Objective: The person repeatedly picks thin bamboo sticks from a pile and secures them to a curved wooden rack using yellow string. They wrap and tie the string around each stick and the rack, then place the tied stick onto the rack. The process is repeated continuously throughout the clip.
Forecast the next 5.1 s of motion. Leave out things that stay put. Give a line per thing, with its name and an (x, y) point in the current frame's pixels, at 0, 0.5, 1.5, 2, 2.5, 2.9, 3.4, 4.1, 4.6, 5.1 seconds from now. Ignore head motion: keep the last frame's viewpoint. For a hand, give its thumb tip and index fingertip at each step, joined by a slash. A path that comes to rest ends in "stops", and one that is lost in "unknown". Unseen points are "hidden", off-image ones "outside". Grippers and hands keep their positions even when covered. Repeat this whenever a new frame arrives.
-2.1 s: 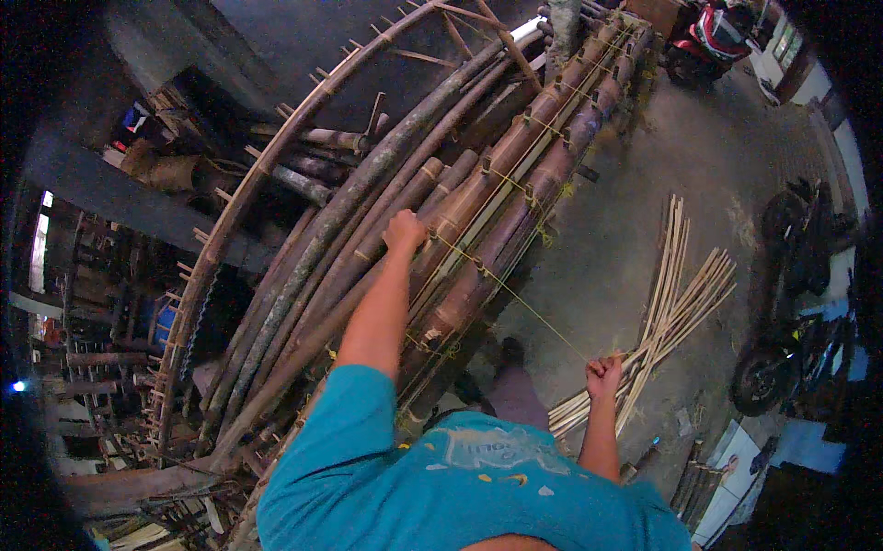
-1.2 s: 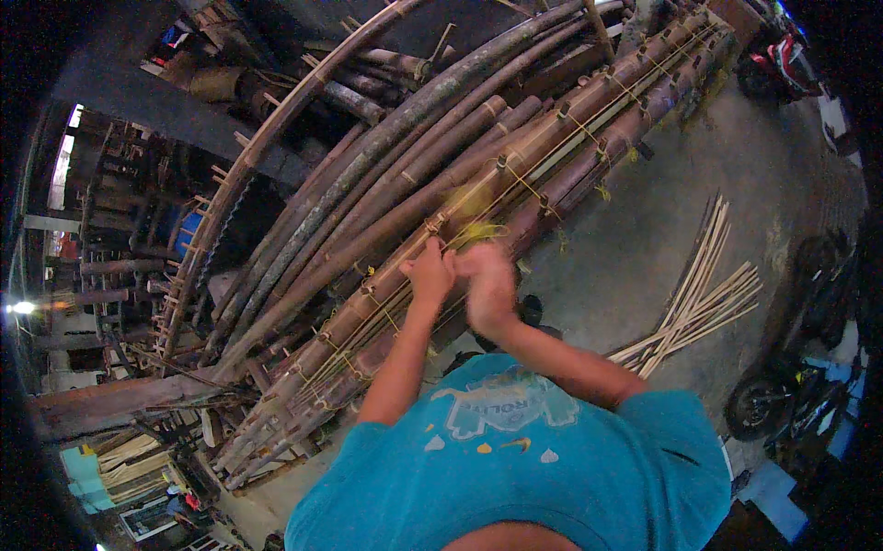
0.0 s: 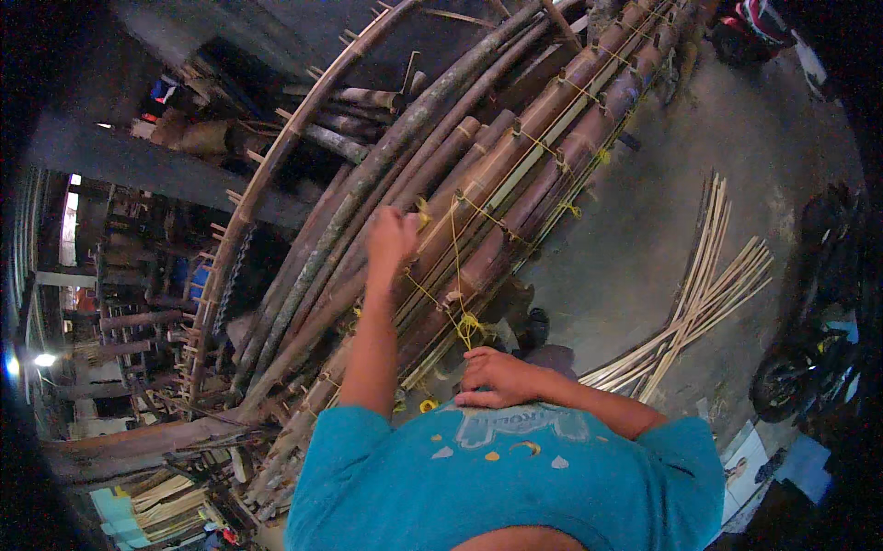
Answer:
yellow string: (455, 314) (441, 304) (342, 375) (347, 403) (376, 368) (369, 358) stops
yellow string: (381, 345) (381, 345) (381, 345) (381, 345) (381, 345) (381, 345) (332, 361) (390, 341) (371, 365) (345, 362)
left hand: (417, 226)/(402, 215) (313, 207)/(327, 202) (383, 347)/(374, 341) (375, 345)/(376, 340) (336, 292)/(338, 289) (309, 338)/(310, 339) (350, 389)/(344, 381) (310, 360)/(322, 359) (303, 397)/(302, 395) (331, 407)/(333, 402)
right hand: (465, 402)/(472, 398) (606, 336)/(592, 359) (379, 359)/(373, 358) (351, 384)/(370, 385) (477, 352)/(470, 353) (439, 414)/(434, 415) (310, 409)/(314, 405) (368, 437)/(386, 435) (344, 451)/(345, 453) (286, 403)/(300, 390)

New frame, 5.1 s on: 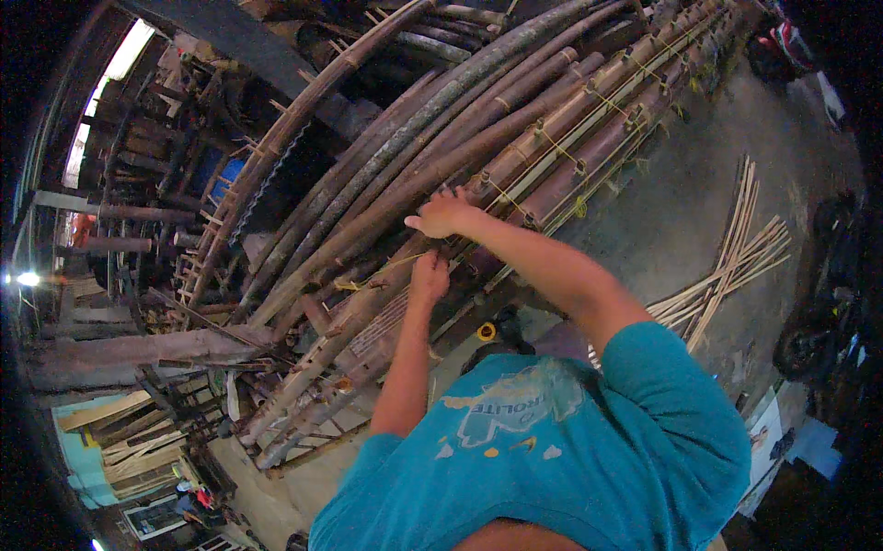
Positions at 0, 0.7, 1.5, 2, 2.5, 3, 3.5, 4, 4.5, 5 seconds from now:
thin bamboo stick: hidden hidden hidden (698, 305) (799, 132) (713, 40) (605, 68) (675, 29) (687, 22) (689, 27)
yellow string: (407, 262) (489, 241) hidden hidden hidden hidden hidden hidden hidden hidden
left hand: (444, 256)/(442, 254) (414, 207)/(403, 212) (690, 308)/(695, 300) (701, 307)/(702, 302) (706, 249)/(701, 245) (702, 116)/(696, 123) (596, 91)/(584, 105) (701, 6)/outside (706, 3)/(701, 1) (709, 6)/(705, 5)
right hand: (404, 220)/(420, 213) (504, 311)/(499, 305) (695, 297)/(694, 301) (716, 307)/(716, 309) (807, 208)/(808, 208) (748, 50)/(743, 45) (709, 93)/(702, 95) (757, 107)/(755, 110) (752, 68)/(750, 69) (731, 26)/(729, 29)

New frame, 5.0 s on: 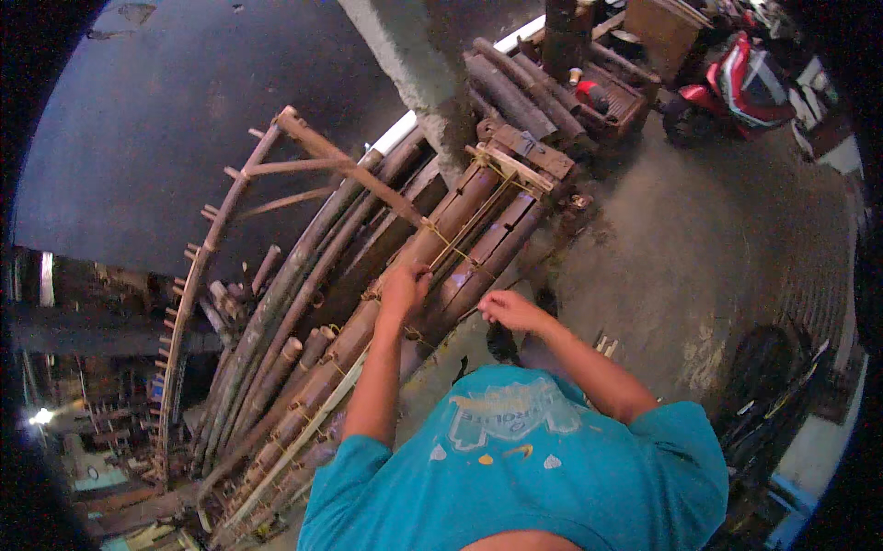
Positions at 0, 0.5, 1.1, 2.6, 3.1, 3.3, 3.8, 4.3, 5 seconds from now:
yellow string: (450, 244) (394, 306) (440, 278) hidden (459, 233) stops
yellow string: (502, 171) (502, 171) (502, 171) (498, 203) (514, 162) stops
yellow string: (411, 331) (411, 331) (411, 331) (411, 331) (411, 331) (386, 338) (356, 365) (390, 325) (355, 363)
left hand: (426, 277)/(423, 269) (444, 263)/(441, 253) (399, 193)/(406, 198) (441, 141)/(441, 147) (323, 251)/(313, 251) (391, 324)/(383, 315) (388, 325)/(390, 320) (354, 266)/(352, 270) (360, 372)/(354, 364)
right hand: (487, 302)/(483, 306) (393, 221)/(413, 214) (490, 324)/(501, 323) (598, 180)/(594, 192) (479, 323)/(460, 345) (449, 310)/(436, 315) (361, 345)/(385, 350) (434, 390)/(443, 388) (334, 408)/(330, 416)

